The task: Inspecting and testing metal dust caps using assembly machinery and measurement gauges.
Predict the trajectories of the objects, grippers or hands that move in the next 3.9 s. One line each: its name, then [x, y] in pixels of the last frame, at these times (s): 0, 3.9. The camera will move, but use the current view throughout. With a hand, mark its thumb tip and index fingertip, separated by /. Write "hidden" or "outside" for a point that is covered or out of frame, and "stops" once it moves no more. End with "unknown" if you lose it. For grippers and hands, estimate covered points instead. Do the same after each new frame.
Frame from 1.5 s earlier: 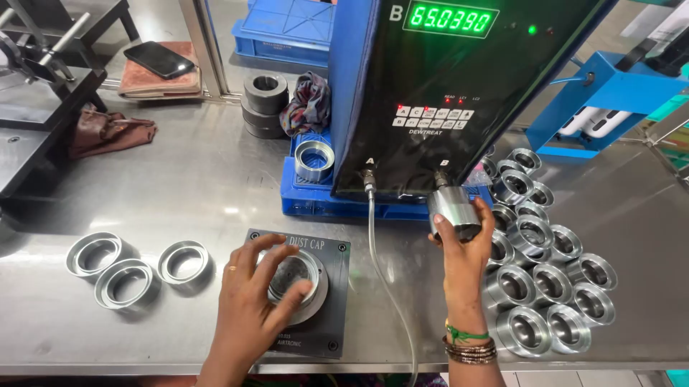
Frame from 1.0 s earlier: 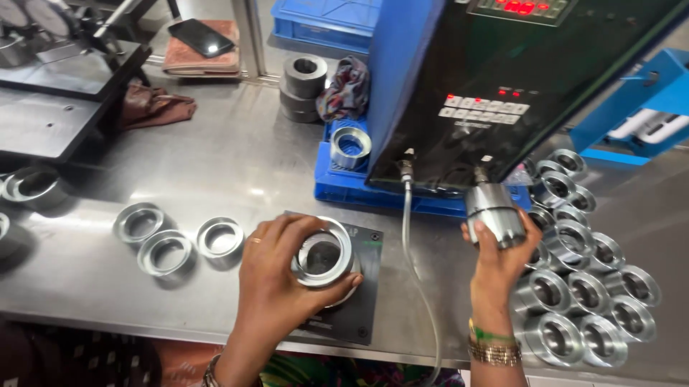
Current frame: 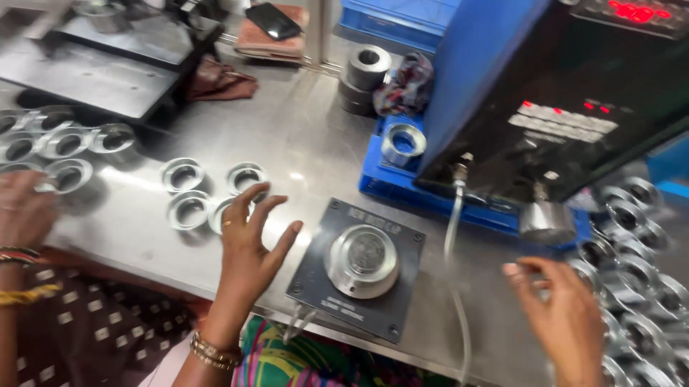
left hand: [300, 226]/[284, 200] [304, 269]/[303, 255]

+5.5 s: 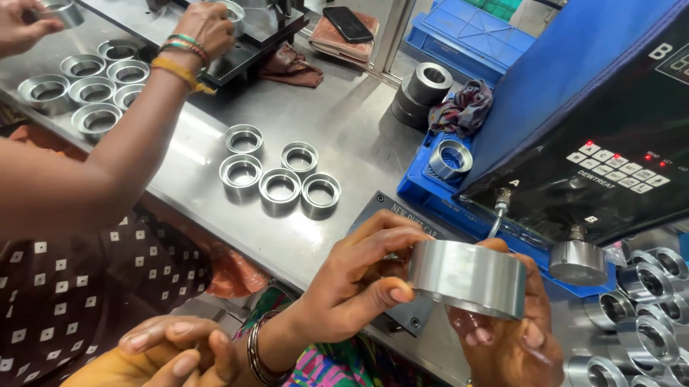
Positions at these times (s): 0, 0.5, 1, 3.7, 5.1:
shiny metal dust cap: [467, 278] [476, 280] [478, 301] hidden hidden
shiny metal dust cap: hidden hidden [538, 340] [595, 279] [432, 263]
left hand: [410, 295]/[428, 246] [407, 294]/[435, 237] [447, 342]/[454, 313] unknown
right hand: [539, 319]/[498, 283] [510, 322]/[508, 252] [461, 282]/[451, 249] [575, 284]/[649, 293] outside

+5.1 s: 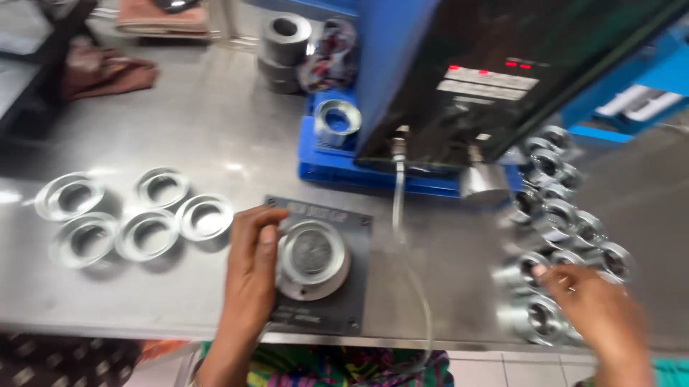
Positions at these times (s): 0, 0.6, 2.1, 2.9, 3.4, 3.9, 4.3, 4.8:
shiny metal dust cap: [312, 253] [311, 251] [311, 250] [312, 250] [304, 221] [208, 279] [195, 230] [171, 218]
shiny metal dust cap: [523, 273] [462, 265] [487, 212] [486, 200] [405, 251] [311, 251] stops
shiny metal dust cap: [532, 319] [532, 319] [532, 319] [532, 319] [532, 319] [516, 320] [506, 320] [488, 208]
left hand: [271, 227]/[286, 216] [296, 228]/[299, 220] [301, 232]/[300, 221] [334, 259]/[312, 220] [341, 256]/[298, 193] [227, 289]/[196, 249] [219, 242]/[210, 209] [314, 230]/[317, 221]
right hand: [533, 276]/[546, 274] [445, 271]/[459, 245] [491, 209]/[515, 202] [488, 200]/[511, 188] [403, 267]/[426, 218] [413, 281]/[420, 243] [496, 337]/[505, 316] [470, 211]/[507, 201]

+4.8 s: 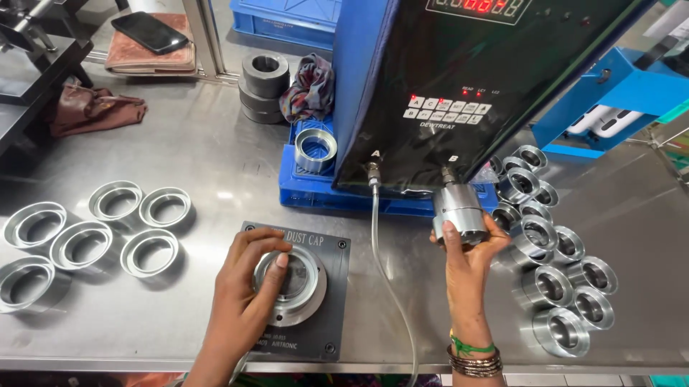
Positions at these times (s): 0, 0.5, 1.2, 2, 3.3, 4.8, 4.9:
shiny metal dust cap: [287, 277] [290, 274] [289, 273] [287, 275] [210, 270] [110, 271] [110, 271]
shiny metal dust cap: [460, 224] [463, 218] [459, 214] [470, 198] [262, 288] [288, 275] [285, 274]
shiny metal dust cap: [534, 235] [534, 235] [534, 235] [534, 235] [534, 235] [464, 225] [463, 222]
left hand: [284, 257]/[288, 247] [291, 255]/[292, 250] [292, 253]/[292, 244] [293, 258]/[291, 248] [180, 317]/[202, 220] [285, 270]/[275, 249] [286, 270]/[277, 248]
right hand: [445, 227]/[480, 216] [453, 217]/[485, 208] [457, 218]/[482, 209] [453, 206]/[502, 181] [374, 278]/[387, 240] [458, 225]/[489, 218] [458, 221]/[488, 214]

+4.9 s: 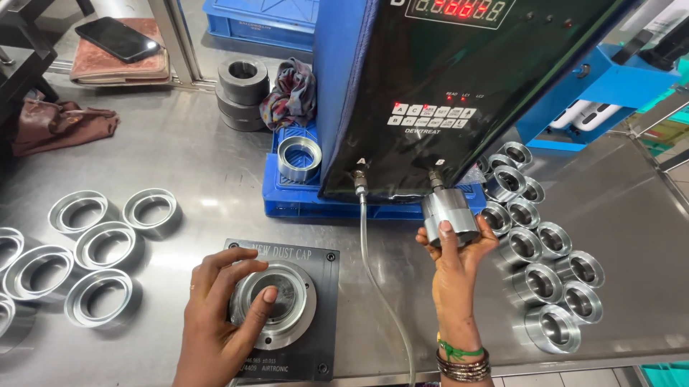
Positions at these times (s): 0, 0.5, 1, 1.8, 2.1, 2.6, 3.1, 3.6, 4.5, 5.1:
shiny metal dust cap: [270, 296] [270, 300] [243, 289] [139, 281] stops
shiny metal dust cap: [451, 224] [449, 217] [339, 286] [273, 294] stops
shiny metal dust cap: [553, 329] [553, 329] [553, 329] [544, 324] [471, 309] [453, 230] [450, 227] [450, 260] [419, 302] [451, 227]
left hand: [273, 289]/[262, 267] [287, 310]/[266, 271] [292, 305]/[248, 248] [178, 270]/[152, 256] [288, 290]/[272, 267] [283, 286]/[270, 270] [284, 285]/[273, 268] [285, 285]/[274, 271] [288, 291]/[279, 276] [288, 290]/[278, 273]
right hand: [447, 225]/[476, 215] [436, 227]/[469, 207] [323, 316]/[341, 249] [518, 327]/[545, 326] [455, 313]/[481, 285] [440, 233]/[476, 219] [442, 227]/[473, 217] [438, 263]/[472, 248] [410, 310]/[421, 274] [434, 227]/[471, 216]

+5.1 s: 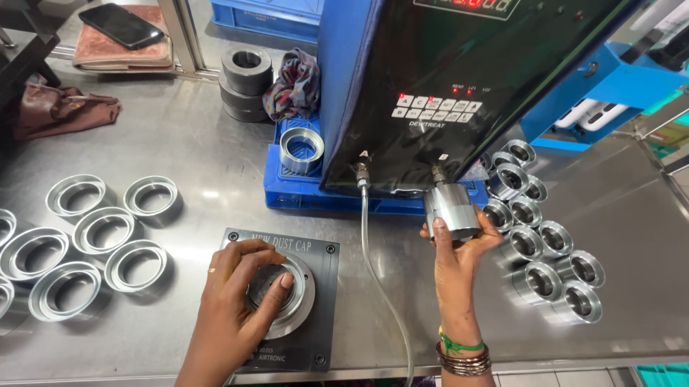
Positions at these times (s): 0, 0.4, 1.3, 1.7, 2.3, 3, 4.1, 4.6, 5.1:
shiny metal dust cap: [274, 285] [276, 286] [274, 283] [267, 264] [234, 271] [86, 247] stops
shiny metal dust cap: [454, 221] [450, 222] [457, 231] [346, 278] [278, 288] [272, 280] stops
shiny metal dust cap: [538, 282] [538, 282] [538, 282] [538, 282] [538, 282] [538, 282] [490, 307] [456, 213] [454, 210]
left hand: [290, 279]/[280, 262] [287, 275]/[280, 259] [314, 318]/[280, 251] [282, 309]/[259, 221] [128, 332]/[228, 205] [252, 247]/[261, 246] [270, 268]/[268, 247] stops
right hand: [437, 221]/[475, 212] [438, 223]/[473, 216] [462, 229]/[478, 212] [331, 300]/[353, 238] [258, 315]/[273, 256] [243, 313]/[252, 256] [472, 309]/[502, 290] [438, 222]/[479, 209] [435, 216]/[489, 192]

